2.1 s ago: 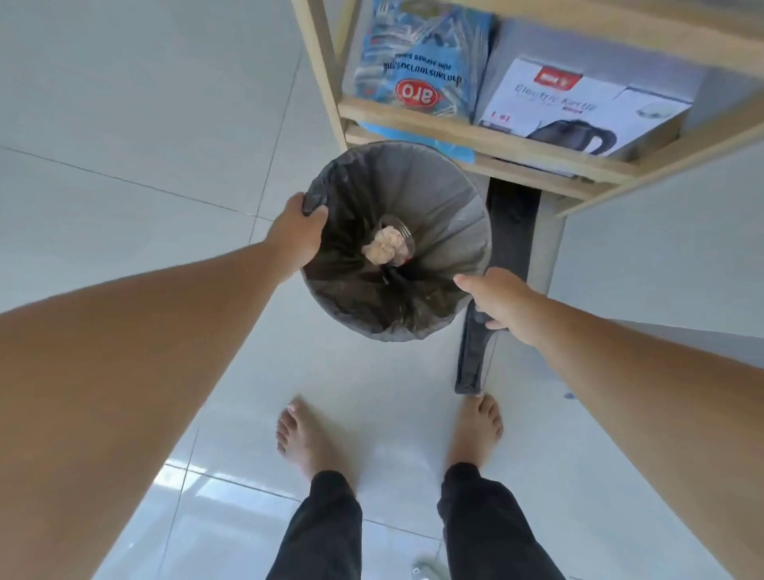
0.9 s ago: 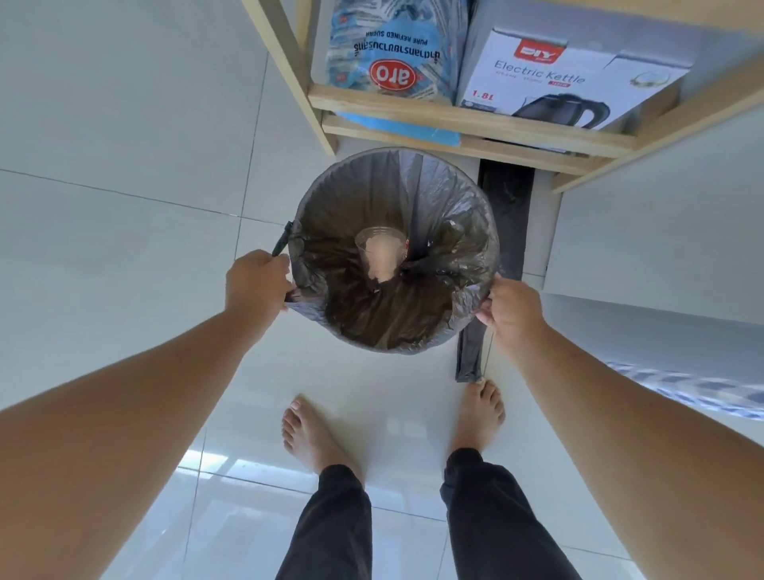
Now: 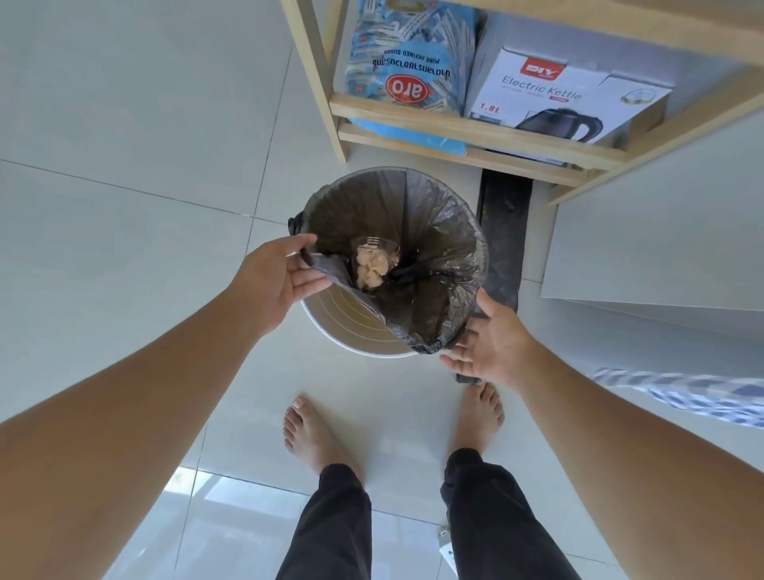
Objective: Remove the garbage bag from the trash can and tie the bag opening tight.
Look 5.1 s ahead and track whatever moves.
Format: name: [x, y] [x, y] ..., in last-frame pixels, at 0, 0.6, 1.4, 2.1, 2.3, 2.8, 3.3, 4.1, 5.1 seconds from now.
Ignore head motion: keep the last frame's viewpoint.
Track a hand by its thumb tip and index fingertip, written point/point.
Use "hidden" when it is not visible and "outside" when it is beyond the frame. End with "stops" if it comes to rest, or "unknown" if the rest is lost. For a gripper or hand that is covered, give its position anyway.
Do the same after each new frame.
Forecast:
black garbage bag with trash: [400, 254] [392, 222] [408, 206] [385, 269] [378, 271] [378, 280] [382, 281] [392, 294] [385, 277]
left hand: [310, 243]/[317, 244] [286, 197]/[285, 228] [268, 94]/[298, 104] [351, 236]/[361, 222] [349, 243]/[354, 243] [366, 245]/[369, 246] [370, 243]/[371, 263] [347, 277]/[364, 278] [298, 276]/[282, 289]
right hand: [474, 291]/[444, 320] [500, 240]/[499, 236] [574, 45]/[557, 67] [407, 258]/[411, 245] [404, 266]/[412, 253] [387, 271]/[396, 256] [387, 268]/[388, 255] [418, 287]/[390, 289] [488, 259]/[476, 258]

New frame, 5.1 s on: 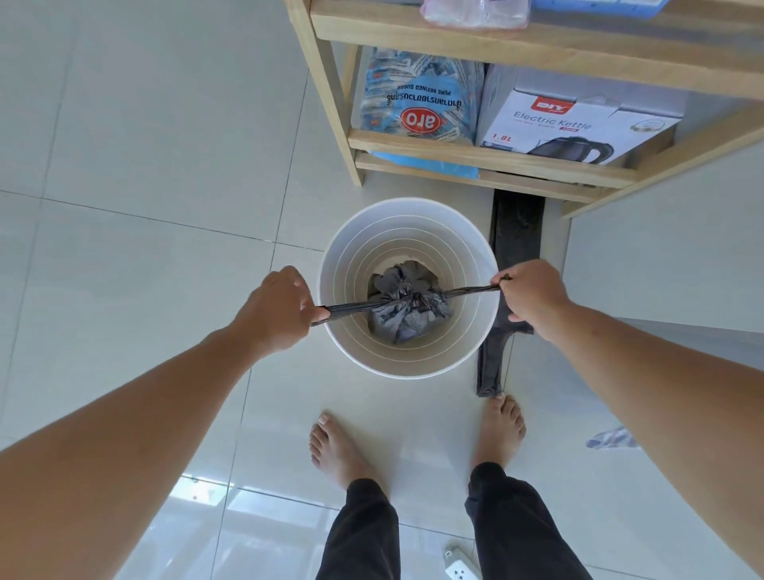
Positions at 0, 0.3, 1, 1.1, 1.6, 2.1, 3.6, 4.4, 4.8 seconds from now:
black garbage bag with trash: [407, 304] [390, 288] [396, 301] [397, 303] [398, 304] [393, 306] [406, 306] stops
left hand: [325, 306]/[310, 319] [347, 237]/[351, 252] [391, 277]/[397, 268] [388, 285]/[402, 274] [411, 266]/[411, 275] [386, 256]/[390, 273] [401, 298]/[399, 299] [380, 308]/[380, 311] [367, 304]/[366, 311]
right hand: [506, 284]/[494, 282] [455, 287]/[445, 280] [418, 249]/[420, 243] [415, 249]/[419, 243] [435, 261]/[428, 246] [405, 276]/[408, 281] [417, 292]/[409, 306] [439, 295]/[435, 299] [454, 300]/[454, 305]

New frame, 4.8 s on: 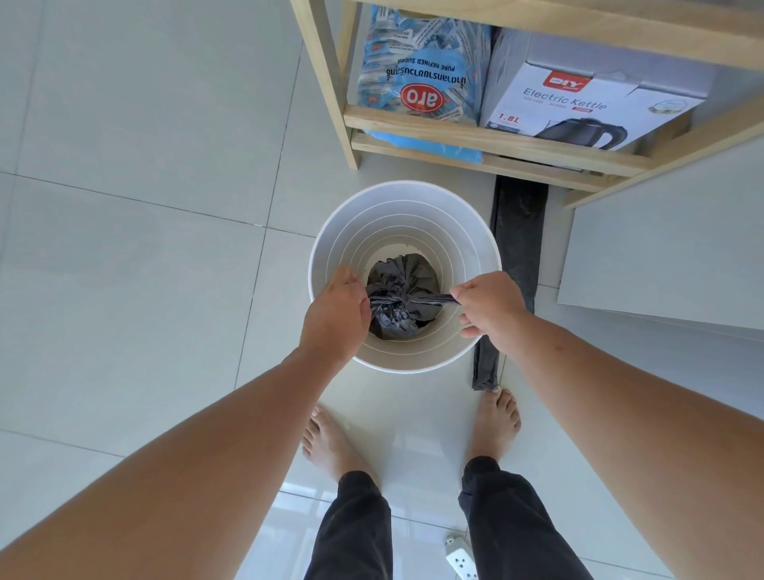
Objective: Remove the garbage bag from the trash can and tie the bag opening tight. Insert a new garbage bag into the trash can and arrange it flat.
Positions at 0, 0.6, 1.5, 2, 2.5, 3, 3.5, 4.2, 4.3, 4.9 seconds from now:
black garbage bag with trash: [402, 297] [408, 296] [641, 307] [689, 380] [635, 361] stops
empty black garbage bag: [518, 249] [518, 249] [518, 249] [518, 249] [518, 249] [518, 249] [545, 290] outside outside [294, 263]
left hand: [362, 294]/[360, 301] [389, 314]/[384, 295] [654, 251]/[649, 240] [650, 351]/[644, 360] [564, 349]/[573, 355] [491, 332]/[483, 336] [493, 329]/[486, 331] [702, 187]/[648, 258] [673, 143]/[624, 201] [292, 161]/[289, 231]
right hand: [454, 291]/[453, 297] [447, 312]/[435, 273] [724, 248]/[703, 255] [734, 376]/[755, 399] [702, 376]/[714, 354] [559, 330]/[554, 331] [528, 309]/[530, 311] [752, 172]/[751, 242] [756, 141]/[732, 217] [428, 180]/[446, 218]

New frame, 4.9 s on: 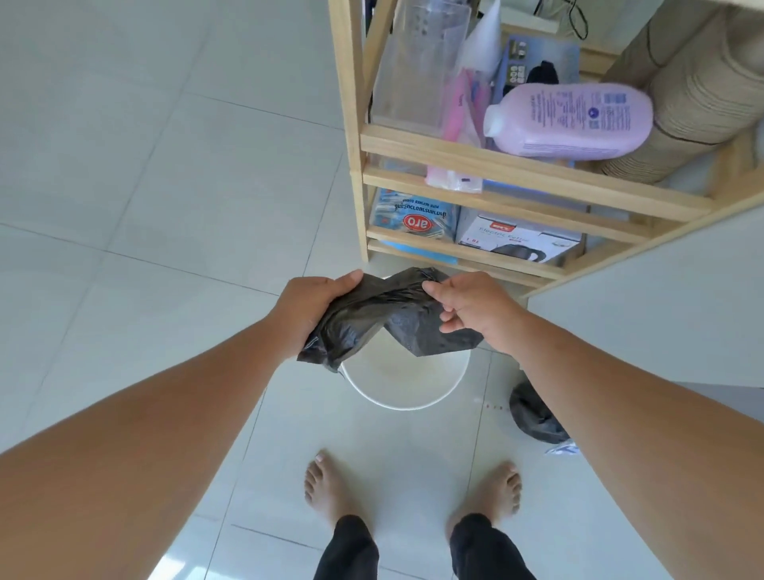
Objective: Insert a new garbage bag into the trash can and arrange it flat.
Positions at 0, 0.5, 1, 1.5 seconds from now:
empty black garbage bag: [392, 311] [371, 322] [402, 341] [420, 337]
left hand: [365, 273]/[352, 303] [371, 318]/[371, 303] [397, 321]/[389, 324] [357, 334]/[361, 338]
right hand: [423, 283]/[432, 301] [386, 301]/[385, 307] [413, 321]/[414, 316] [466, 313]/[461, 303]

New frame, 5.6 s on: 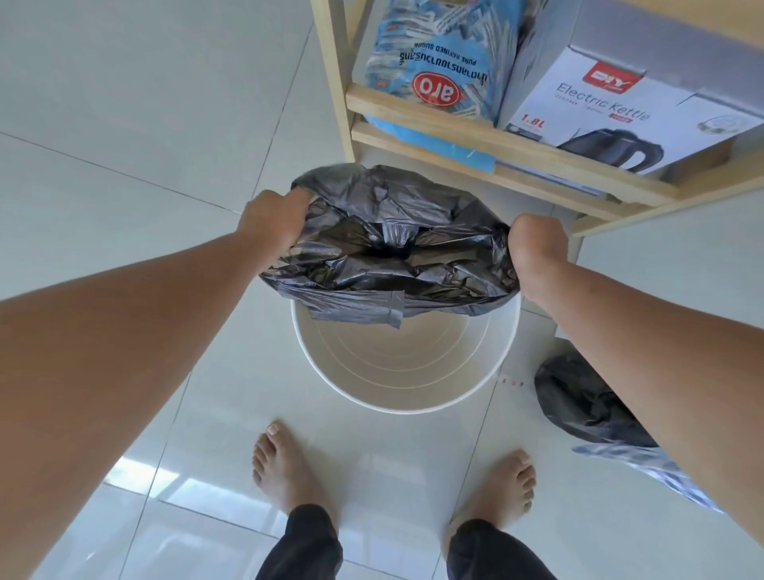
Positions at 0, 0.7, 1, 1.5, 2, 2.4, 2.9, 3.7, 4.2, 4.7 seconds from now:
empty black garbage bag: [392, 245] [405, 250] [409, 234] [402, 265] [406, 300] [394, 313] [392, 322] [389, 295] [395, 278] [382, 290]
white round trash can: [406, 325] [406, 325] [406, 325] [406, 325] [406, 325] [406, 325] [406, 325] [387, 310] [394, 293] [382, 297]
left hand: [301, 195]/[296, 219] [356, 184]/[362, 182] [339, 165]/[317, 195] [265, 342]/[273, 344] [294, 379]/[314, 332] [309, 402]/[313, 373] [314, 411]/[312, 360] [300, 363]/[304, 339] [312, 365]/[327, 356] [314, 383]/[318, 358]
right hand: [529, 247]/[518, 245] [511, 236]/[485, 219] [504, 194]/[506, 231] [504, 238]/[506, 266] [506, 363]/[490, 337] [493, 389]/[476, 339] [489, 420]/[465, 361] [465, 409]/[454, 370] [482, 384]/[479, 362] [475, 379]/[486, 365]

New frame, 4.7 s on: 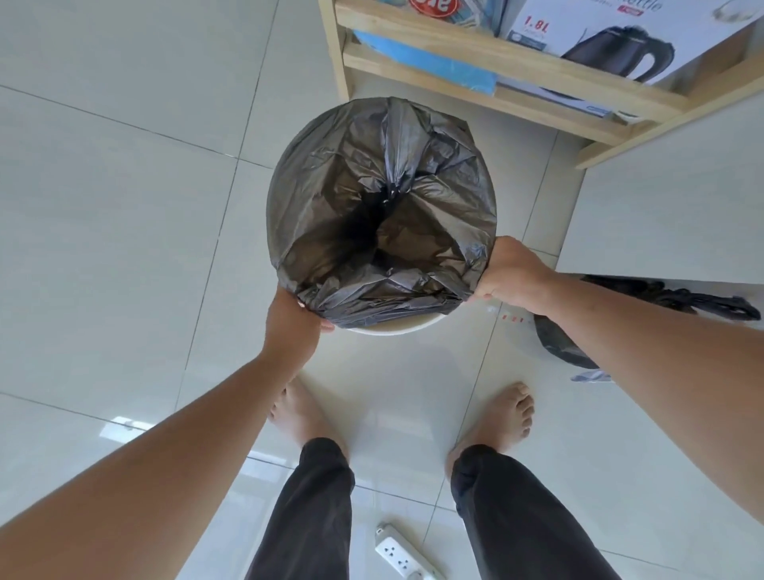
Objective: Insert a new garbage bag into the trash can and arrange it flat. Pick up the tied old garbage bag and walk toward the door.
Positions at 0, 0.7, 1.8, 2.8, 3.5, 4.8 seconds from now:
black garbage bag with trash: [591, 321] [591, 321] [591, 321] [591, 321] [591, 321] [721, 350]
empty black garbage bag: [382, 215] [378, 224] [387, 220] [386, 232] [380, 233] [380, 233]
left hand: [319, 311]/[321, 289] [315, 318]/[313, 320] [360, 272]/[348, 252] [356, 256]/[363, 209] [299, 221]/[267, 186] [587, 198]/[562, 228]
right hand: [476, 299]/[487, 282] [467, 297]/[475, 274] [423, 259]/[422, 255] [411, 241]/[406, 214] [471, 214]/[489, 161] [730, 324]/[696, 300]

